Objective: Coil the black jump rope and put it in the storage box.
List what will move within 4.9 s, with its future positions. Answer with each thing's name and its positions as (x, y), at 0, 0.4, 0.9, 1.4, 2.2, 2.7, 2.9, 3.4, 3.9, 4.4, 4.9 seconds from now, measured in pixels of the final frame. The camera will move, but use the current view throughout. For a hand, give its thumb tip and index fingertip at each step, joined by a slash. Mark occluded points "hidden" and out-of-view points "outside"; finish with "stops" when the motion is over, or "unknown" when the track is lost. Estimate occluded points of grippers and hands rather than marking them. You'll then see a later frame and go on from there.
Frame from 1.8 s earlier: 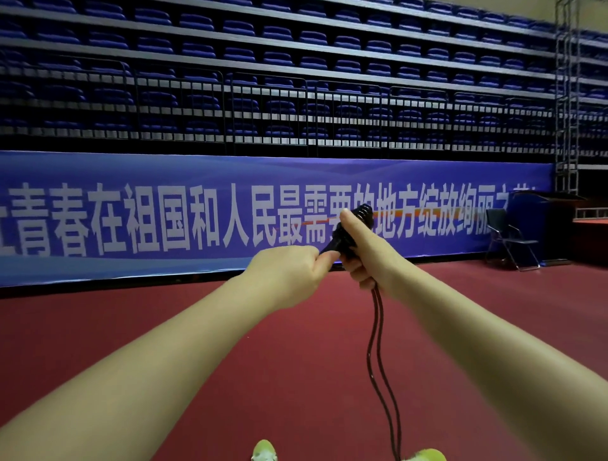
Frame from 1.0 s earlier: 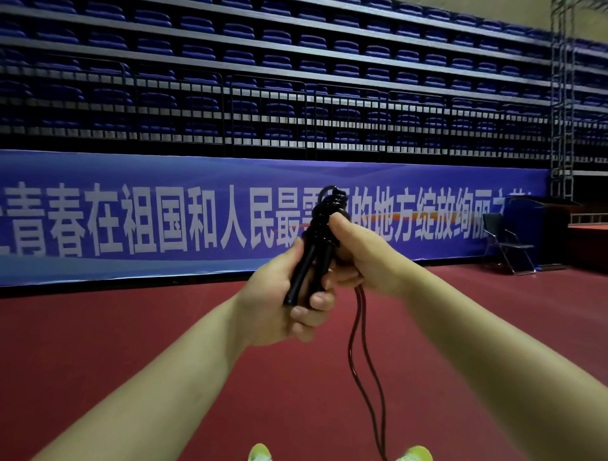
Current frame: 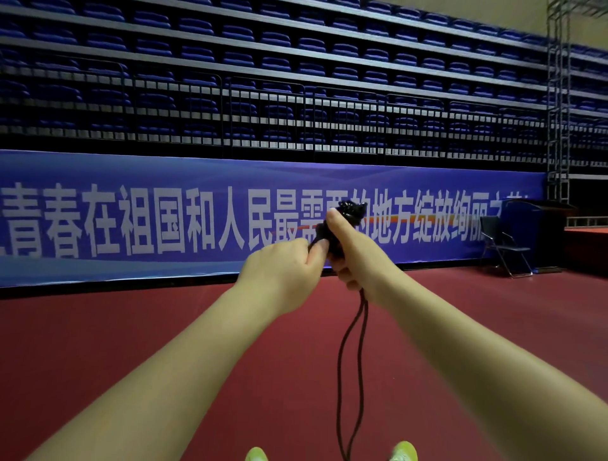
black jump rope: (333, 232) (320, 236) (308, 237) (325, 242) (322, 247) (300, 251) (297, 258) (305, 284) (309, 291) (314, 307) (310, 304)
left hand: (325, 233)/(311, 263) (331, 255)/(362, 280) (314, 260)/(303, 282) (336, 272)/(321, 284) (319, 282)/(311, 291) (292, 264)/(335, 293) (282, 266)/(312, 296) (300, 305)/(285, 309) (307, 325)/(312, 339) (293, 306)/(313, 351) (297, 308)/(304, 352)
right hand: (323, 210)/(334, 256) (321, 201)/(307, 248) (313, 218)/(317, 259) (313, 221)/(318, 261) (321, 233)/(317, 271) (305, 234)/(301, 275) (303, 237)/(292, 275) (299, 279)/(310, 323) (302, 282)/(321, 328) (320, 307)/(340, 331) (311, 309)/(321, 342)

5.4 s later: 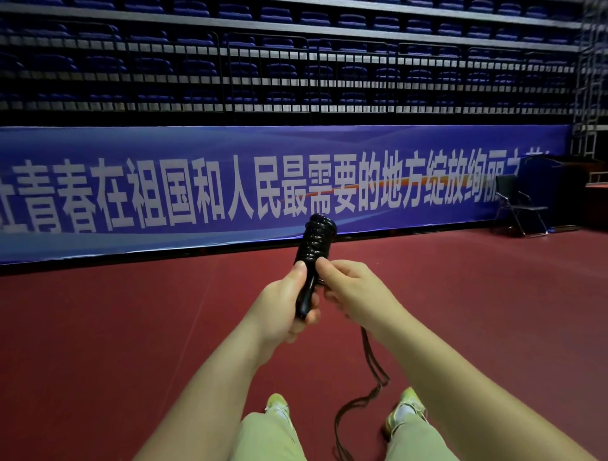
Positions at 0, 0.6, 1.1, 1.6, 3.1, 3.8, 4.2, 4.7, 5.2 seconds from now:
black jump rope: (312, 257) (342, 250) (331, 261) (333, 271) (339, 206) (334, 232) (344, 228) (338, 237) (321, 216)
left hand: (304, 259)/(320, 299) (349, 280)/(334, 292) (307, 256)/(335, 305) (316, 274)/(329, 323) (306, 218)/(331, 229) (315, 226)/(305, 234) (337, 245)/(321, 247) (334, 239)/(334, 276) (325, 224)/(315, 255)
right hand: (315, 258)/(318, 288) (330, 240)/(336, 266) (333, 253)/(335, 294) (330, 269)/(331, 329) (341, 202)/(338, 238) (331, 213)/(332, 262) (335, 221)/(343, 247) (333, 238)/(337, 257) (324, 214)/(334, 257)

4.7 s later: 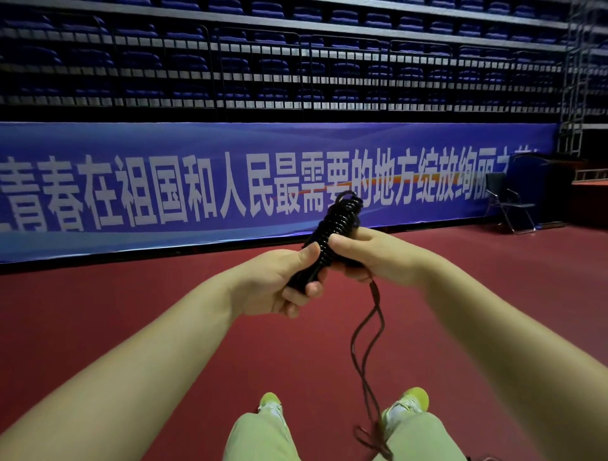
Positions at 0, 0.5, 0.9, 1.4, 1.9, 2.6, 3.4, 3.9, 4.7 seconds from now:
black jump rope: (328, 236) (311, 214) (320, 225) (334, 224) (319, 232) (327, 230) (327, 242) (327, 243) (327, 250)
left hand: (323, 238)/(324, 275) (315, 223)/(305, 254) (314, 236)/(288, 239) (337, 225)/(334, 262) (321, 239)/(309, 263) (321, 239)/(348, 281) (334, 264)/(307, 279) (307, 225)/(330, 277) (324, 251)/(316, 279)
right hand: (323, 237)/(327, 255) (314, 212)/(325, 256) (321, 206)/(322, 255) (335, 211)/(334, 241) (328, 220)/(323, 264) (322, 231)/(328, 249) (318, 226)/(332, 257) (318, 219)/(330, 262) (314, 234)/(333, 272)

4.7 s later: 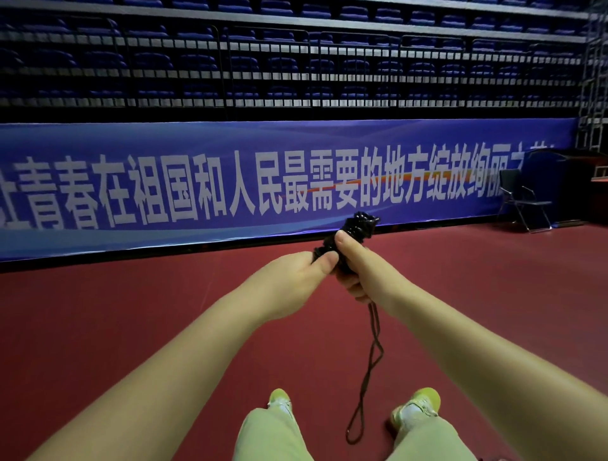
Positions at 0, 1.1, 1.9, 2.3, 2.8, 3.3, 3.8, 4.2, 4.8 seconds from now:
black jump rope: (340, 247) (332, 240) (335, 247) (350, 261) (329, 257) (347, 273) (322, 270) (330, 266) (336, 266)
left hand: (337, 248)/(328, 277) (335, 269)/(321, 289) (329, 252)/(304, 276) (345, 256)/(362, 317) (334, 262)/(314, 298) (340, 286)/(350, 309) (325, 288)/(304, 299) (341, 297)/(323, 286) (336, 285)/(331, 294)
right hand: (327, 231)/(346, 269) (325, 226)/(335, 261) (323, 224)/(331, 266) (324, 242)/(324, 266) (323, 239)/(341, 277) (344, 249)/(346, 282) (328, 257)/(344, 289) (332, 251)/(350, 282) (349, 243)/(355, 285)

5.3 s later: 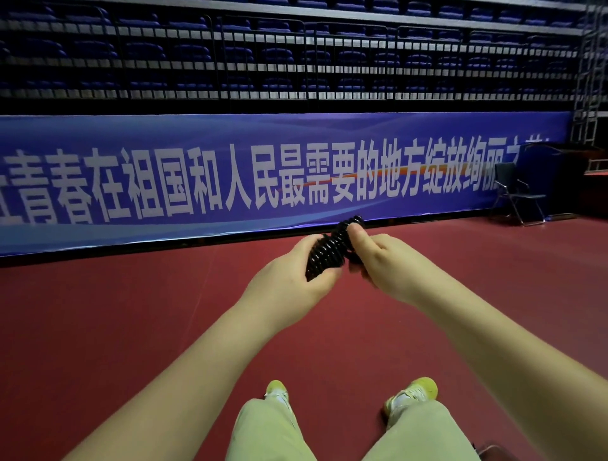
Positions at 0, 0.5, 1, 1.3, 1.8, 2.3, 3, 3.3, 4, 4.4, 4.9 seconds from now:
black jump rope: (328, 253) (329, 292) (321, 284) (326, 280) (312, 278) (331, 300) (319, 309) (319, 303) (307, 287) (304, 294) (296, 310)
left hand: (340, 262)/(335, 237) (332, 275)/(356, 295) (340, 276)/(333, 292) (332, 273)/(323, 239) (315, 271)/(315, 261) (330, 271)/(340, 254) (336, 285)/(340, 276) (319, 257)/(340, 267) (323, 276)/(309, 255) (308, 262)/(314, 229) (307, 270)/(327, 259)
right hand: (352, 222)/(350, 254) (329, 253)/(331, 282) (334, 250)/(349, 292) (339, 285)/(340, 295) (353, 278)/(365, 275) (363, 267)/(338, 258) (335, 271)/(333, 258) (337, 262)/(338, 253) (326, 262)/(332, 252) (325, 264)/(332, 255) (315, 269)/(325, 268)

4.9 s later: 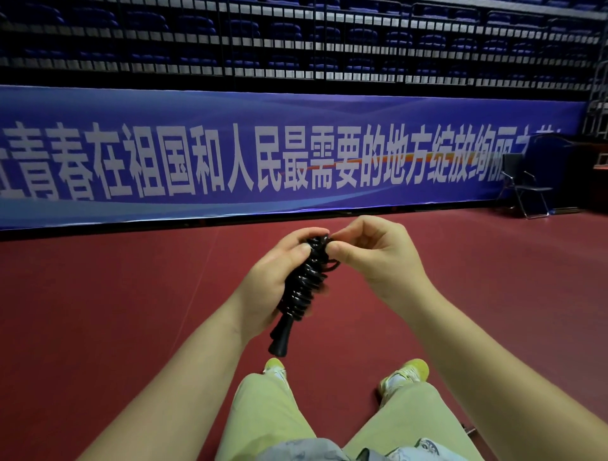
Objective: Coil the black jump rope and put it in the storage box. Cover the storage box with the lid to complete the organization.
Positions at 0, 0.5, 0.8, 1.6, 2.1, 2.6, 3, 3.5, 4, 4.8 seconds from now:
black jump rope: (302, 285) (308, 281) (306, 278) (299, 286) (307, 294) (319, 314) (347, 285) (463, 320) (504, 421) outside
left hand: (315, 246)/(335, 236) (317, 232)/(337, 236) (312, 228)/(331, 230) (322, 235)/(329, 251) (335, 249)/(356, 261) (353, 275)/(360, 292) (376, 248)/(387, 266) (467, 310)/(469, 319) (502, 396)/(502, 421) (494, 452)/outside
right hand: (322, 246)/(334, 244) (330, 240)/(326, 237) (320, 237)/(319, 228) (317, 242)/(318, 239) (331, 246)/(319, 248) (341, 267)/(347, 273) (373, 233)/(375, 243) (485, 296)/(476, 299) (512, 413)/(524, 417) outside

